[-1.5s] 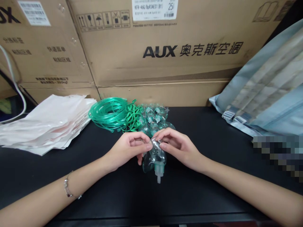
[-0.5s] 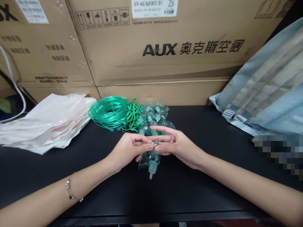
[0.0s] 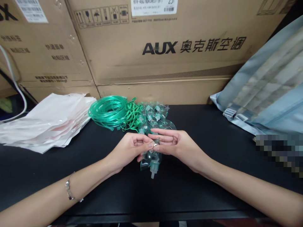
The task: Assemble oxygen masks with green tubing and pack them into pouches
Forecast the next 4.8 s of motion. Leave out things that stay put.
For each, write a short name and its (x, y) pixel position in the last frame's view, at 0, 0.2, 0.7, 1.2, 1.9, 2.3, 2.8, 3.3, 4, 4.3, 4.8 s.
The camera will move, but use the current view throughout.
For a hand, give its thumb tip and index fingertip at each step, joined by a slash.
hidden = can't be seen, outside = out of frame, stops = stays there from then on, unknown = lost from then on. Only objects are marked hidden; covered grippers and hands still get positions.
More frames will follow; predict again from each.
clear green oxygen mask with metal nose clip: (152, 158) (152, 159) (149, 155) (153, 159) (154, 163) (156, 164) (152, 160) (154, 142) (152, 150) (150, 151) (149, 152)
left hand: (157, 145)/(155, 150) (158, 146)/(155, 150) (154, 141)/(153, 146) (157, 147)/(158, 151) (158, 154)/(156, 154) (159, 155)/(159, 156) (157, 147)/(156, 151) (152, 144)/(154, 144) (154, 142)/(156, 143) (154, 143)/(155, 144) (153, 144)/(152, 148)
right hand: (154, 149)/(149, 130) (152, 151)/(149, 131) (155, 146)/(152, 140) (153, 153)/(161, 149) (156, 153)/(162, 154) (157, 156)/(165, 159) (157, 158)/(160, 158) (155, 150)/(153, 150) (161, 139)/(162, 135) (161, 143)/(159, 141) (159, 143)/(158, 144)

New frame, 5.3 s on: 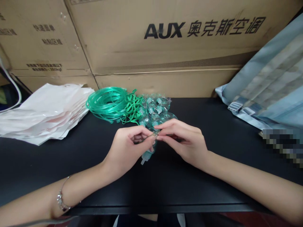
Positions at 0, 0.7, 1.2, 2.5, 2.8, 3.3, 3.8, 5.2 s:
clear green oxygen mask with metal nose clip: (150, 146) (150, 148) (148, 145) (155, 146) (155, 151) (153, 155) (156, 157) (163, 144)
left hand: (156, 138)/(156, 142) (158, 136)/(158, 144) (158, 135)/(156, 143) (157, 133)/(160, 140) (159, 138)/(158, 143) (160, 141)/(159, 147) (161, 142)/(160, 149) (159, 139)/(154, 135)
right hand: (160, 137)/(158, 138) (158, 139)/(150, 131) (158, 139)/(149, 131) (163, 142)/(162, 142) (164, 149)/(161, 145) (162, 152)/(160, 149) (162, 152)/(161, 150) (166, 135)/(164, 127)

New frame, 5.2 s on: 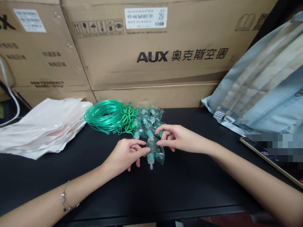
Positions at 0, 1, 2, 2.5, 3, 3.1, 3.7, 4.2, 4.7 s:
clear green oxygen mask with metal nose clip: (155, 152) (153, 151) (153, 151) (153, 151) (153, 151) (153, 151) (153, 151) (152, 152) (140, 123)
green elastic strap: hidden hidden hidden (127, 114) (119, 89) (114, 80) (168, 122) (183, 119) (168, 125)
right hand: (156, 144)/(156, 137) (174, 165)/(160, 152) (174, 164)/(159, 151) (166, 134)/(158, 132) (166, 131)/(158, 129) (165, 131)/(158, 126) (176, 105)/(158, 107) (183, 108)/(176, 99) (161, 120)/(159, 120)

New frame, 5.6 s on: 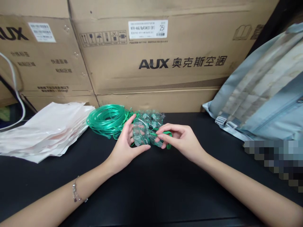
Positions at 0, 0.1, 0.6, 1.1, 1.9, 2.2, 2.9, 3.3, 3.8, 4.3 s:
clear green oxygen mask with metal nose clip: (141, 133) (141, 133) (143, 135) (144, 136) (144, 138) (145, 138) (145, 141) stops
green elastic strap: (167, 135) (166, 135) (167, 135) (170, 138) (167, 142) (167, 141) (163, 145) (162, 150) (162, 150) (159, 139)
left hand: (151, 145)/(136, 114) (150, 145)/(136, 114) (152, 148)/(138, 116) (154, 148)/(139, 118) (154, 151)/(140, 118) (154, 151)/(140, 118) (153, 152)/(145, 121) stops
right hand: (158, 135)/(158, 136) (157, 135)/(157, 135) (156, 138)/(156, 138) (157, 137)/(154, 137) (157, 140)/(156, 141) (158, 140)/(156, 140) (151, 145)/(152, 137) (153, 144)/(151, 141) (156, 141)/(156, 144) (164, 129)/(165, 133)

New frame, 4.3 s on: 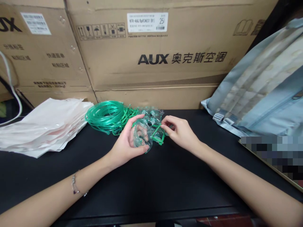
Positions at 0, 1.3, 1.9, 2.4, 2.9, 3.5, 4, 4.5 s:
clear green oxygen mask with metal nose clip: (142, 136) (124, 119) (140, 122) (153, 128) (172, 109) (184, 110) (158, 131) (158, 133)
green elastic strap: (158, 134) (169, 110) (168, 127) (176, 147) (167, 136) (140, 107) (136, 168) (135, 181)
left hand: (151, 146)/(144, 115) (136, 125)/(121, 99) (147, 134)/(138, 107) (155, 139)/(155, 118) (163, 173)/(166, 171) (93, 98)/(106, 98) (129, 116)/(137, 124) (139, 129)/(142, 126)

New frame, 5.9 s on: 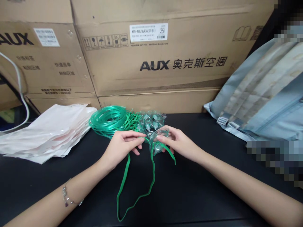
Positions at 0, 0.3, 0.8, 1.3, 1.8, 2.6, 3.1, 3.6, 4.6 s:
clear green oxygen mask with metal nose clip: (160, 141) (159, 143) (159, 143) (158, 144) (159, 148) (159, 153) (160, 160) (161, 152) (162, 162)
green elastic strap: (130, 207) (130, 210) (132, 203) (132, 203) (133, 211) (131, 218) (132, 187) (133, 222) (130, 211)
left hand: (146, 140)/(147, 137) (145, 137)/(147, 135) (149, 141)/(146, 140) (150, 141)/(146, 140) (152, 148)/(146, 144) (150, 152)/(151, 154) (146, 145)/(147, 149) (148, 152)/(151, 138) (136, 138)/(138, 142)
right hand: (155, 136)/(156, 135) (154, 138)/(155, 136) (153, 142)/(154, 138) (152, 144)/(154, 137) (152, 152)/(153, 143) (154, 152)/(154, 146) (155, 156)/(154, 153) (156, 147)/(157, 145) (158, 155)/(158, 155)

